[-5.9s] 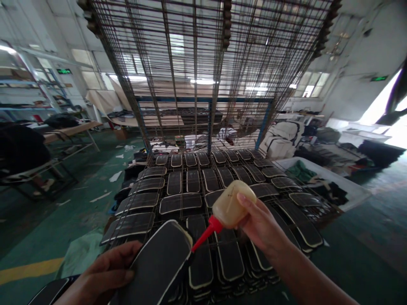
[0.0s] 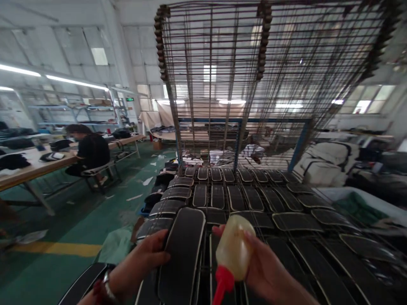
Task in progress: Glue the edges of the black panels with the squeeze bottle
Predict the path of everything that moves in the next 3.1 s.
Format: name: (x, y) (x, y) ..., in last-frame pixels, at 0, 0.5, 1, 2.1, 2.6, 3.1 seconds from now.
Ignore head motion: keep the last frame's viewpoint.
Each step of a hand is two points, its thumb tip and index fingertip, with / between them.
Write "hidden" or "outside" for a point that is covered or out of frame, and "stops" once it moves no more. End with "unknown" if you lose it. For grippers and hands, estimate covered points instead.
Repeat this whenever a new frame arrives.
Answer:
glue squeeze bottle with red nozzle: (234, 250) (259, 210) (254, 213) (244, 244) (243, 260) (230, 215)
black panel with white edging: (182, 257) (187, 256) (192, 256) (180, 269) (175, 258) (196, 264)
right hand: (245, 229)/(225, 226) (267, 202)/(260, 201) (262, 205)/(257, 205) (254, 245)/(249, 220) (251, 270)/(244, 234) (235, 209)/(236, 204)

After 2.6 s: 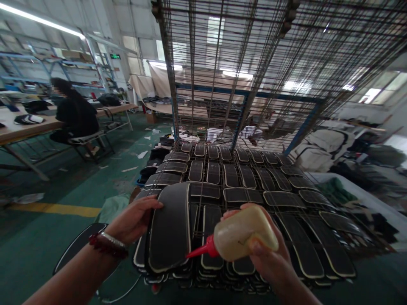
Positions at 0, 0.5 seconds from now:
glue squeeze bottle with red nozzle: (242, 235) (231, 192)
black panel with white edging: (170, 228) (192, 234)
left hand: (166, 206)/(167, 197) (186, 218)/(192, 207)
right hand: (251, 245)/(244, 210) (238, 186)/(238, 182)

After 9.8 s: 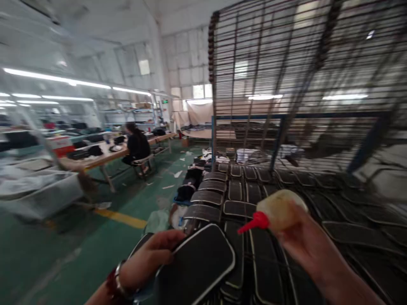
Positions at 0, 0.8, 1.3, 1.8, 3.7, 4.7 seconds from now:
glue squeeze bottle with red nozzle: (280, 213) (287, 211) (298, 226) (298, 218) (279, 249) (267, 253)
black panel with white edging: (193, 268) hidden hidden (205, 249) (201, 230) (200, 229)
right hand: (292, 204)/(285, 200) (298, 201)/(287, 200) (311, 216)/(299, 210) (311, 209)/(303, 206) (291, 254)/(292, 230) (277, 259)/(278, 232)

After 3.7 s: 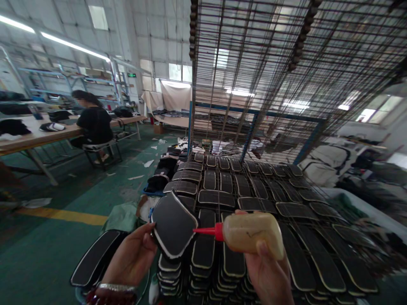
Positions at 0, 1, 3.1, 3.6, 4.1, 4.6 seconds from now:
glue squeeze bottle with red nozzle: (249, 234) (239, 239) (214, 261) (212, 275) (260, 220) (262, 219)
black panel with white edging: hidden hidden (178, 244) (173, 255) (174, 262) (178, 257)
left hand: (158, 227)/(155, 216) (156, 228)/(155, 213) (145, 270)/(140, 262) (165, 242)/(175, 212) (155, 272)/(174, 226) (154, 266)/(169, 226)
right hand: (260, 238)/(259, 215) (248, 244)/(248, 218) (224, 245)/(205, 246) (220, 256)/(206, 250) (270, 215)/(263, 209) (271, 212)/(262, 209)

